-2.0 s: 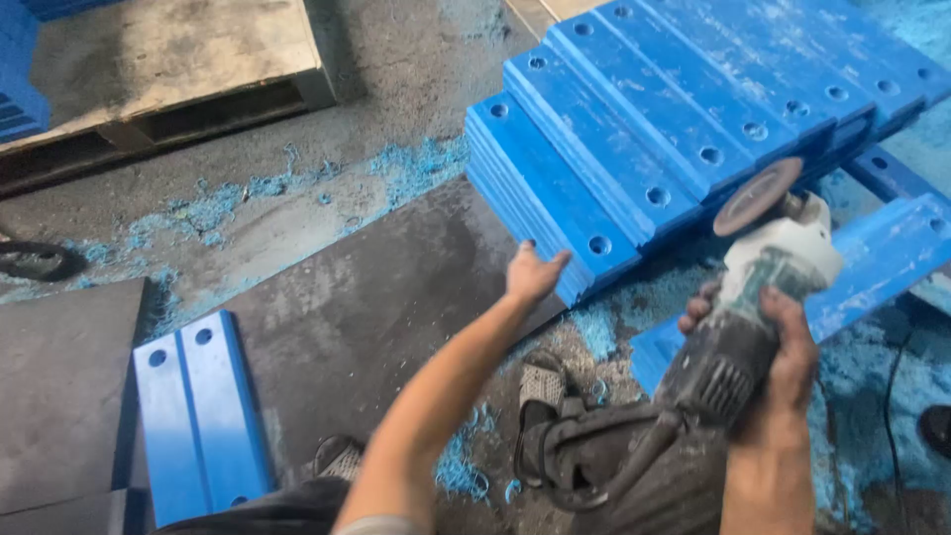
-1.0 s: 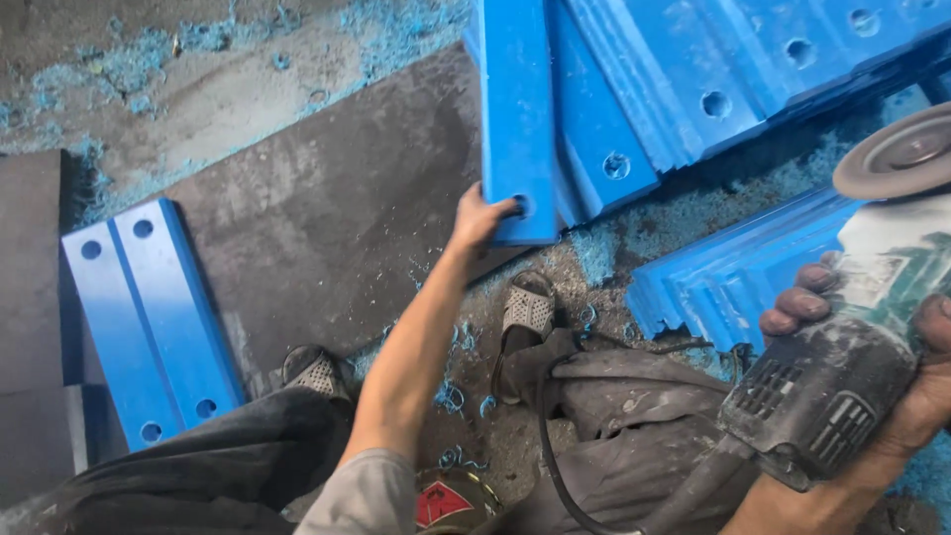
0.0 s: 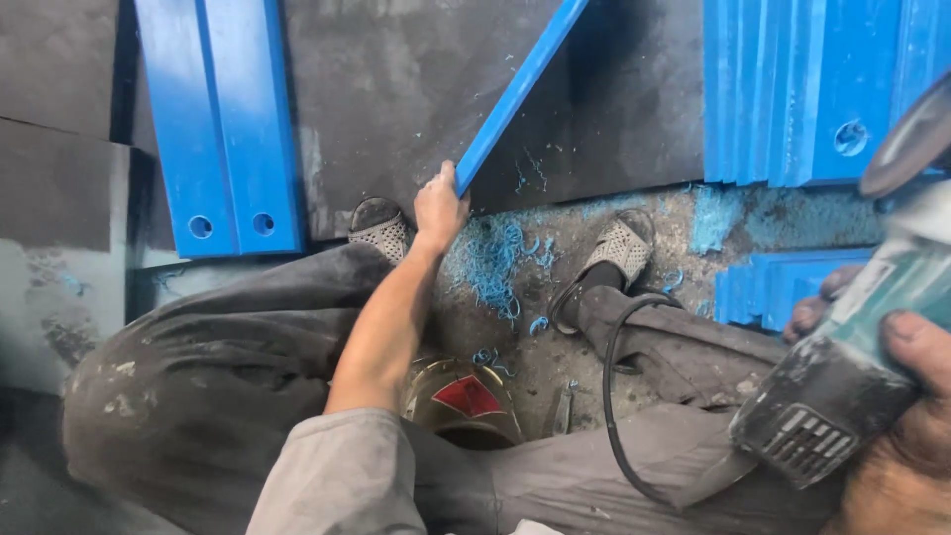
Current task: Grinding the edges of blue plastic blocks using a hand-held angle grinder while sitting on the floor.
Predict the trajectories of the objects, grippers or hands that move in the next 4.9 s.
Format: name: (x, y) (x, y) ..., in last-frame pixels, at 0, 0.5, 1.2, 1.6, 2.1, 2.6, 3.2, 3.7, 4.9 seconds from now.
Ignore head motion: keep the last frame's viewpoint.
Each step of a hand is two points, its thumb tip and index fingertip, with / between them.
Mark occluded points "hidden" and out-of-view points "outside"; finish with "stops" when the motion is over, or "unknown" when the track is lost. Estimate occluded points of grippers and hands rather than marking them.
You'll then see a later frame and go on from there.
hand-held angle grinder: (884, 320) (835, 265) (471, 170) (426, 191) (528, 115) (441, 182) (485, 137) (610, 54) (704, 105)
blue plastic block with holes: (526, 77) (477, 84) (467, 72) (447, 97) (448, 104) (455, 95) (472, 83) (480, 96) outside
left hand: (462, 190)/(449, 166) (413, 172)/(404, 154) (404, 191)/(382, 169) (414, 195)/(384, 182) (418, 193)/(382, 183) (414, 196)/(382, 180) (411, 187)/(386, 181) (417, 188)/(391, 179) (372, 92)/(340, 65)
right hand: (910, 317)/(853, 292) (829, 252)/(817, 232) (478, 216)/(485, 138) (442, 232)/(437, 163) (520, 166)/(539, 109) (463, 217)/(460, 149) (494, 182)/(513, 116) (599, 98)/(624, 54) (652, 147)/(711, 106)

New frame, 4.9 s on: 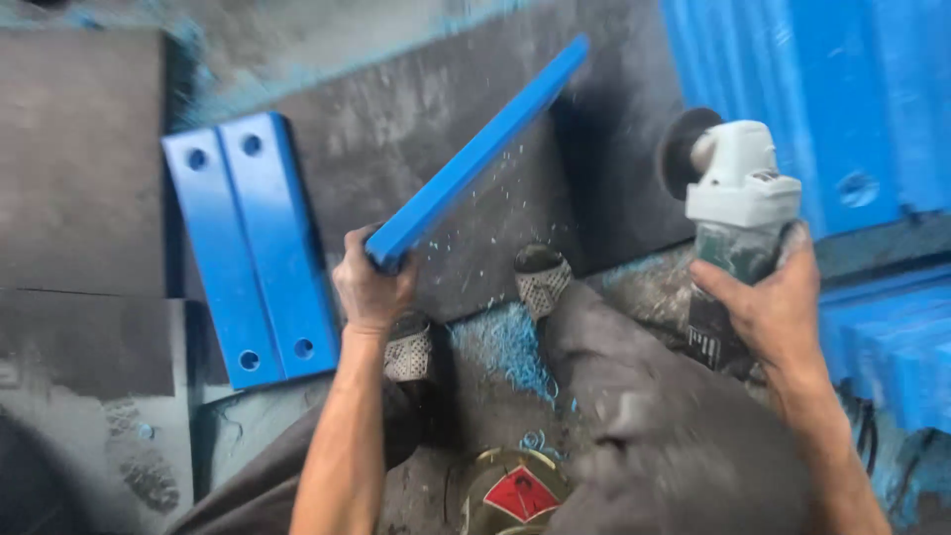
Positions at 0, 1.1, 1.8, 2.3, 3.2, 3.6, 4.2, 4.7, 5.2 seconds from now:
hand-held angle grinder: (739, 230) outside (665, 508) (602, 490) (637, 482) (611, 494) (618, 505) (578, 510) (612, 473)
blue plastic block with holes: (478, 153) (474, 386) (472, 379) (455, 378) (456, 385) (453, 387) (462, 392) (440, 393) (452, 395)
left hand: (403, 249)/(371, 234) (495, 394)/(483, 347) (504, 395)/(485, 345) (501, 394)/(480, 344) (502, 398)/(479, 348) (501, 396)/(482, 353) (500, 399)/(480, 356) (498, 392)/(479, 347) (505, 392)/(484, 350)
right hand: (691, 275)/(746, 227) outside outside/(747, 521) outside/(685, 497) outside/(726, 485) outside/(697, 490) outside/(691, 493) outside/(653, 496) outside/(717, 466)

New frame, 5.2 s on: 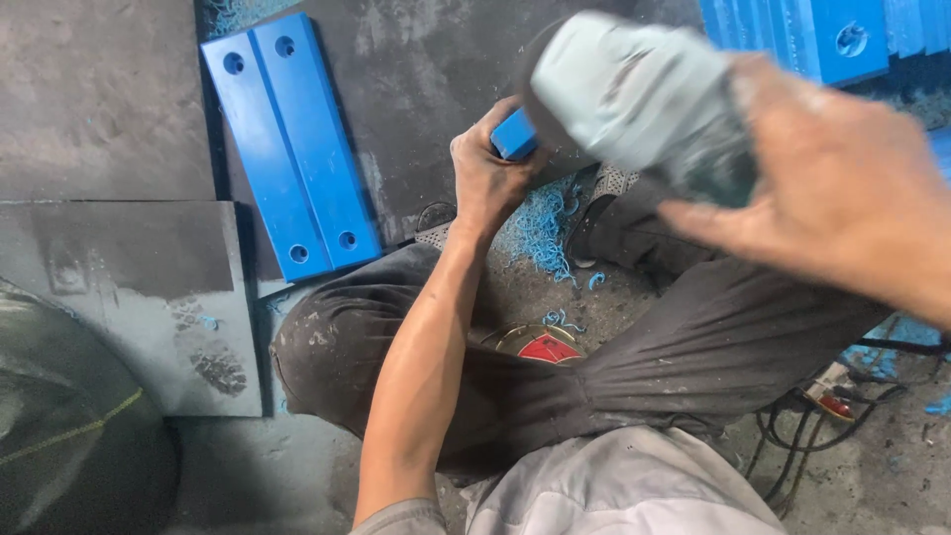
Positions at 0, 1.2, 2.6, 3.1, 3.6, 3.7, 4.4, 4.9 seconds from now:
hand-held angle grinder: (661, 119) (775, 73) (892, 68) (749, 61) (648, 56) (610, 93) (503, 181) (510, 177)
blue plastic block with holes: (514, 135) (552, 113) (544, 59) (542, 72) (548, 82) (538, 98) stops
left hand: (558, 143)/(540, 99) (552, 152)/(541, 106) (518, 110)/(511, 87) (461, 193)/(431, 165) (461, 197)/(450, 183) (460, 194)/(450, 183) stops
right hand: (681, 211)/(751, 74) (741, 171)/(816, 57) (884, 90)/(857, 79) unknown

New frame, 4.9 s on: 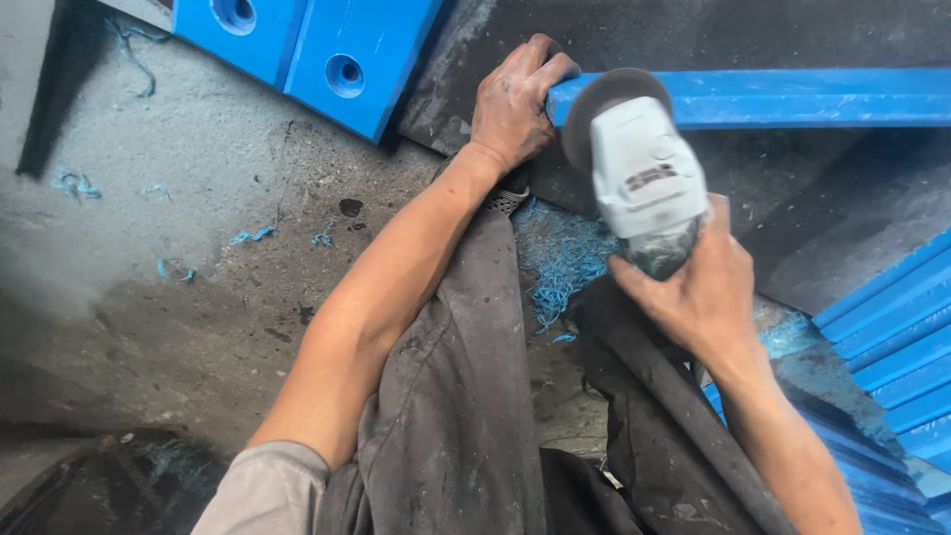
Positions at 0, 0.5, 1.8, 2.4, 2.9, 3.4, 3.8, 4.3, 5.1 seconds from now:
hand-held angle grinder: (651, 205) (672, 207) (702, 209) (776, 227) (692, 225) (696, 217) (636, 197) (838, 229) (904, 237)
blue plastic block with holes: (773, 98) (783, 101) (788, 112) (752, 106) (767, 114) (756, 112) (741, 115) (719, 114) (730, 105)
left hand: (571, 104)/(570, 76) (567, 103)/(569, 78) (560, 108)/(568, 85) (566, 106)/(564, 83) (561, 107)/(565, 84) (556, 110)/(562, 86) (553, 109)/(559, 85) (558, 126)/(556, 80) (561, 119)/(556, 72)
right hand: (621, 259)/(690, 204) (633, 264)/(710, 208) (641, 260)/(724, 207) (706, 258)/(801, 220) (652, 273)/(737, 220) (652, 272)/(736, 220) (617, 259)/(696, 195) (770, 251)/(858, 238) (849, 239)/(940, 232)

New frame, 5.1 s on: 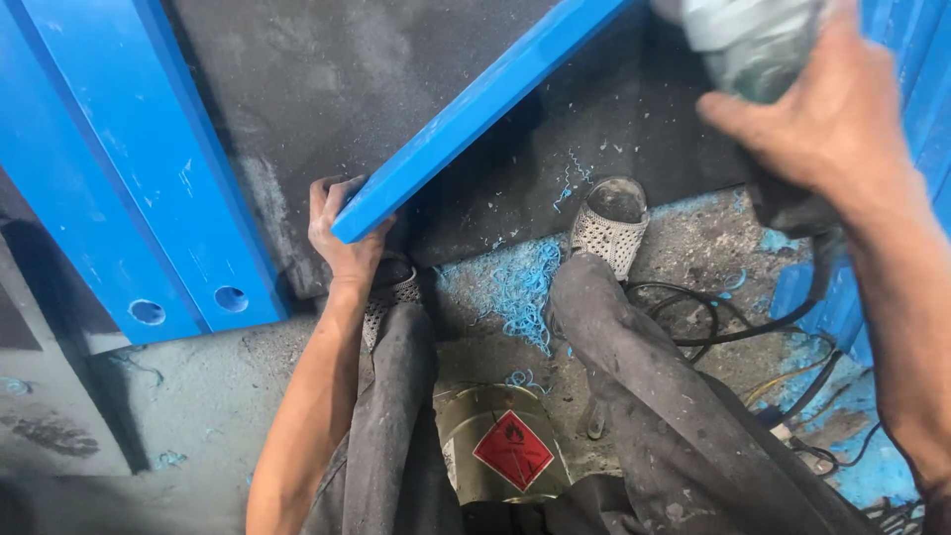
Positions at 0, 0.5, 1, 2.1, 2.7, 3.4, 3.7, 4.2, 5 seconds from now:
hand-held angle grinder: (765, 59) (616, 68) (700, 14) (793, 42) (805, 42) (655, 49) (423, 196) (692, 21) outside
blue plastic block with holes: (498, 89) (478, 95) (481, 89) (501, 70) (502, 67) (475, 74) (481, 49) (483, 64) (486, 99)
left hand: (394, 205)/(362, 180) (384, 197)/(361, 176) (380, 195)/(358, 178) (383, 197)/(357, 176) (382, 199)/(360, 175) (365, 202)/(338, 174) (340, 179)/(328, 156) (378, 189)/(344, 163) (389, 181)/(367, 161)
right hand: (707, 107)/(806, 21) (614, 151)/(681, 59) (671, 86)/(752, 3) outside outside (622, 114)/(695, 16) (457, 251)/(466, 161) (649, 98)/outside (691, 88)/outside

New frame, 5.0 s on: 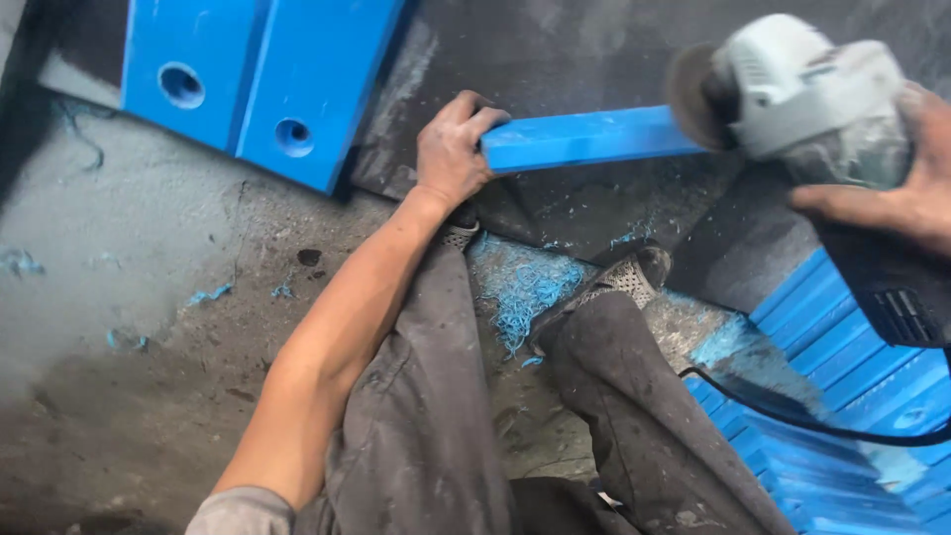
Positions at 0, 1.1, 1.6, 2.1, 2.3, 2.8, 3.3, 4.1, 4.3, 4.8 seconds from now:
hand-held angle grinder: (840, 149) outside outside outside outside outside outside outside outside outside
blue plastic block with holes: (646, 134) (688, 134) (778, 180) (935, 375) (876, 437) (787, 409) (714, 391) (706, 410) (769, 434) (731, 430)
left hand: (508, 146)/(504, 118) (495, 136)/(499, 108) (609, 220)/(624, 179) (809, 380)/(868, 361) (773, 445)/(856, 426) (771, 439)/(838, 385) (758, 429)/(817, 381) (739, 442)/(776, 407) (744, 457)/(832, 416) (736, 458)/(824, 415)
right hand: (809, 212)/(830, 126) outside outside outside outside outside outside outside outside outside

